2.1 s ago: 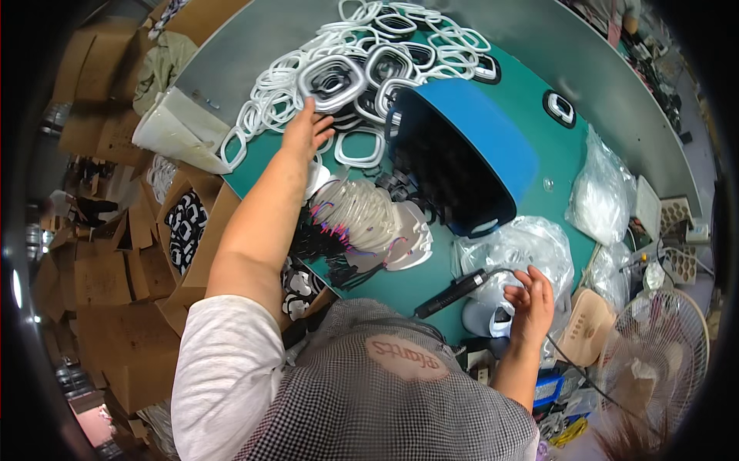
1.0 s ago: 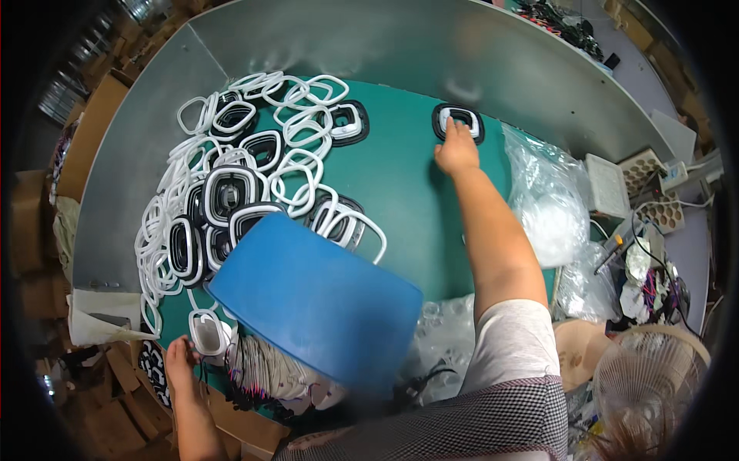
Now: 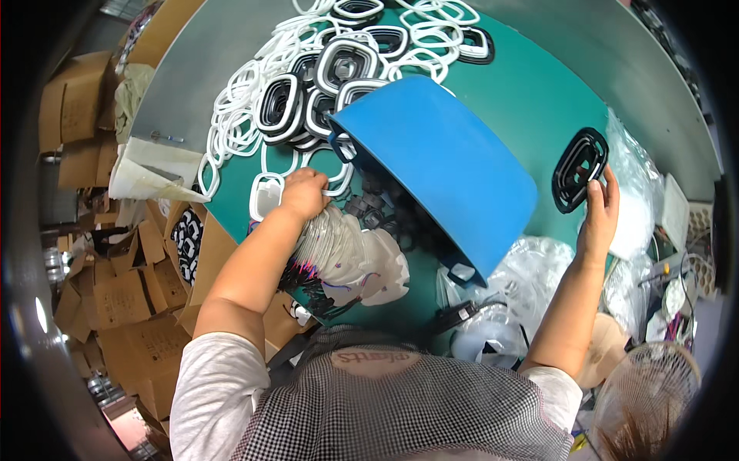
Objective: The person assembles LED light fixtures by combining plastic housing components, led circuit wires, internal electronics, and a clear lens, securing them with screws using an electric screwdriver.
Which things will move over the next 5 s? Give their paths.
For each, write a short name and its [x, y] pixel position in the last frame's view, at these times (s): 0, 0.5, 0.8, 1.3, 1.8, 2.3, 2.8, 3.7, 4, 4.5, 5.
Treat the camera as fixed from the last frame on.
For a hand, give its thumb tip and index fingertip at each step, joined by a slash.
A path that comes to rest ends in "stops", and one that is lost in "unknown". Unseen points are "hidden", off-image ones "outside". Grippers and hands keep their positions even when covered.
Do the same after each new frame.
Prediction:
black square plastic housing: [580, 169] [563, 312] [467, 362] [414, 370] [438, 355] [412, 379] [414, 386] [429, 374] [428, 384] [448, 331] [452, 333]
white square plastic ring: [327, 171] [302, 233] [378, 349] [381, 390] [368, 412] [397, 391] [402, 385] [429, 371] [428, 381] [449, 328] [452, 332]
left hand: [329, 198]/[325, 186] [248, 224]/[266, 219] [312, 306]/[335, 304] [396, 364]/[412, 338] [339, 367]/[353, 347] [423, 365]/[419, 345] [422, 352]/[402, 333] [418, 351]/[417, 332] [397, 366]/[401, 357] [394, 337]/[405, 321] [399, 346]/[403, 317]
right hand: [593, 182]/[600, 163] [592, 348]/[591, 309] [526, 367]/[506, 324] [423, 368]/[441, 326] [497, 348]/[470, 329] [472, 365]/[437, 336] [423, 388]/[437, 349] [459, 372]/[454, 348] [466, 373]/[456, 354] [462, 374]/[463, 335] [481, 377]/[484, 342]

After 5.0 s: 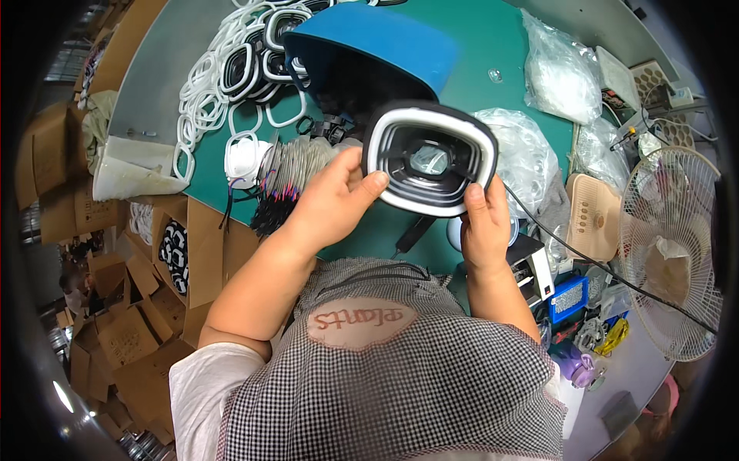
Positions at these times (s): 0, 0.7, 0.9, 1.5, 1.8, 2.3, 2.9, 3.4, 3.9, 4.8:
black square plastic housing: [430, 158] [414, 196] [428, 180] [411, 167] [309, 131] [285, 103] stops
white square plastic ring: [431, 160] [414, 198] [428, 182] [411, 169] [309, 131] [285, 103] stops
black square plastic housing: outside outside outside outside outside outside outside outside [436, 18] [569, 50]
left hand: [383, 174]/[380, 159] [403, 166]/[397, 148] [384, 166]/[388, 153] [369, 162]/[378, 158] [273, 139]/[281, 134] [257, 121]/[249, 120] [226, 71]/[225, 69] [198, 152]/[201, 153] [213, 126]/[218, 129] [239, 146]/[231, 151]
right hand: [475, 185]/[465, 161] [461, 196]/[454, 171] [480, 183]/[470, 166] [461, 186]/[452, 162] [467, 186]/[460, 161] [529, 155]/[519, 142] [499, 72]/[494, 68] [394, 9]/outside [435, 41]/[427, 15] [608, 89]/[588, 56]

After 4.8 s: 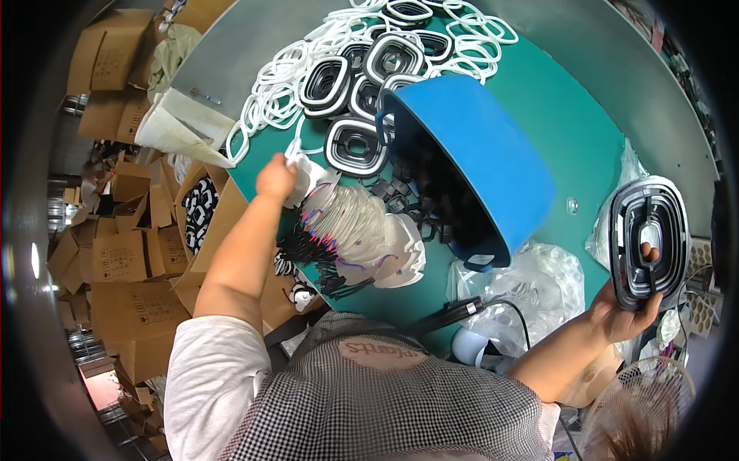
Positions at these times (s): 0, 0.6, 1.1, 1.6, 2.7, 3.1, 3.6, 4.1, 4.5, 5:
black square plastic housing: [649, 243] [438, 302] [447, 310] [468, 287] [448, 306] [450, 316] [454, 336] [457, 320] [470, 308] [439, 278]
white square plastic ring: [309, 135] [395, 322] [413, 330] [431, 279] [450, 312] [450, 311] [452, 334] [457, 319] [470, 307] [438, 280]
left hand: [293, 165]/[284, 164] [386, 290]/[397, 274] [403, 287]/[393, 276] [369, 274]/[379, 278] [433, 259]/[431, 257] [439, 270]/[435, 261] [436, 293]/[441, 261] [435, 284]/[443, 270] [420, 301]/[430, 292] [392, 282]/[401, 271]
right hand: [658, 301]/[662, 256] [452, 324]/[470, 268] [505, 309]/[475, 282] [523, 311]/[505, 280] [529, 295]/[480, 276] [530, 298]/[480, 277] [500, 347]/[485, 297] [506, 333]/[499, 301] [519, 329]/[513, 292] [454, 316]/[460, 290]

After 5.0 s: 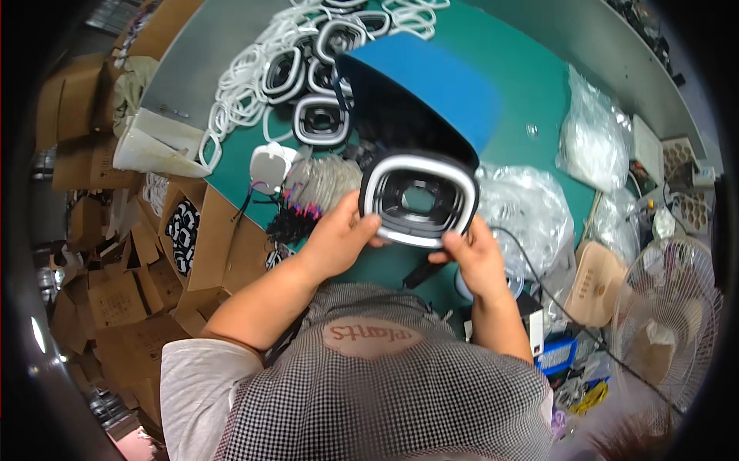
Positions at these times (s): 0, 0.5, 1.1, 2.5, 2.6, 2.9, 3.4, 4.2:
black square plastic housing: [419, 198] [270, 109] [294, 132] stops
white square plastic ring: [419, 201] [270, 109] [294, 132] stops
left hand: [376, 211]/[383, 203] [255, 129]/[259, 130] [262, 122]/[259, 120] [273, 207]/[275, 200] [275, 209]/[277, 203] [318, 234]/[322, 229] [353, 290]/[355, 282] [306, 303]/[305, 302]
right hand: [445, 233]/[444, 211] [537, 200]/[531, 183] [535, 181]/[531, 173] [424, 265]/[421, 267] [426, 266]/[423, 268] [431, 270]/[428, 269] [408, 251]/[407, 248] [458, 244]/[496, 234]

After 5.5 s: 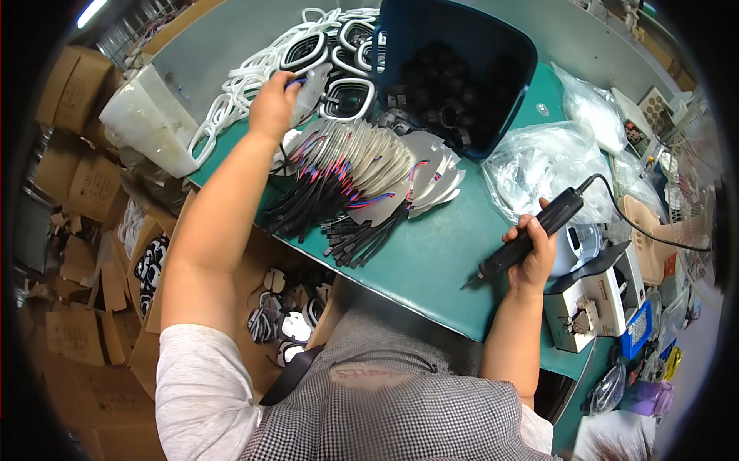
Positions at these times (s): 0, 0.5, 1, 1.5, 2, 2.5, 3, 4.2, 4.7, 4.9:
black square plastic housing: hidden [316, 107] [329, 67] [451, 262] [455, 263] [465, 266] stops
white square plastic ring: hidden [316, 107] [329, 67] [451, 262] [455, 263] [465, 266] stops
black electric screwdriver: [531, 234] [531, 235] [538, 238] [563, 256] [563, 253] [601, 260] [598, 220] [604, 252] [589, 250] [584, 246]
LED board with wires: [308, 93] [326, 141] stops
left hand: [296, 87]/[291, 78] [323, 91]/[307, 91] [303, 47]/[305, 50] [455, 219]/[454, 210] [438, 291]/[451, 269] [495, 225]/[500, 207] [563, 188]/[563, 191] [513, 186]/[516, 168] [542, 210]/[546, 199] [544, 172]/[545, 147]
right hand: [535, 220]/[541, 201] [533, 220]/[540, 200] [545, 224]/[547, 203] [591, 254]/[580, 206] [591, 251]/[584, 204] [615, 253]/[634, 225] [570, 225]/[588, 203] [604, 243]/[609, 215] [609, 247]/[606, 215] [603, 245]/[601, 212]

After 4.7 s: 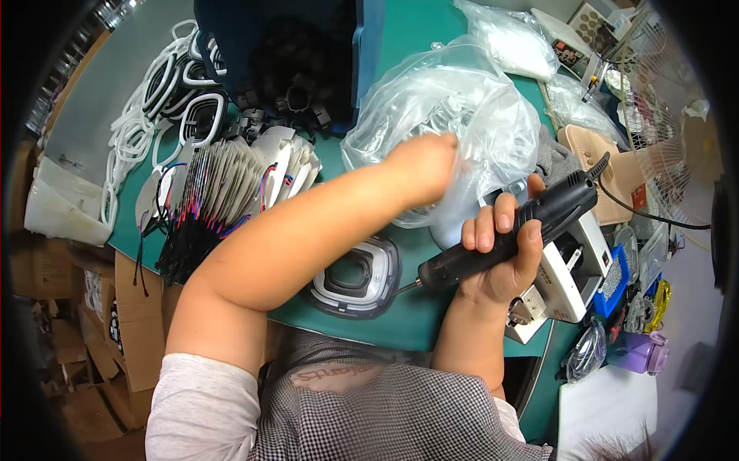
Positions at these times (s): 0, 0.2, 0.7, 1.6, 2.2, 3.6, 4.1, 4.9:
black electric screwdriver: [508, 233] [499, 228] [499, 225] [472, 226] [422, 224] [428, 218] [464, 226] [461, 224]
small clear lens: hidden hidden hidden [348, 181] [326, 272] hidden hidden [342, 276]
left hand: [449, 173]/[456, 157] [448, 122]/[445, 91] [468, 143]/[459, 137] [361, 181]/[368, 157] [332, 264]/[336, 254] [343, 297]/[345, 263] [353, 298]/[350, 259] [287, 106]/[290, 99]
right hand: [541, 226]/[533, 172] [528, 226]/[523, 170] [519, 219]/[512, 166] [495, 219]/[477, 163] [422, 203]/[406, 167] [433, 194]/[417, 162] [488, 210]/[466, 162] [480, 212]/[464, 165]

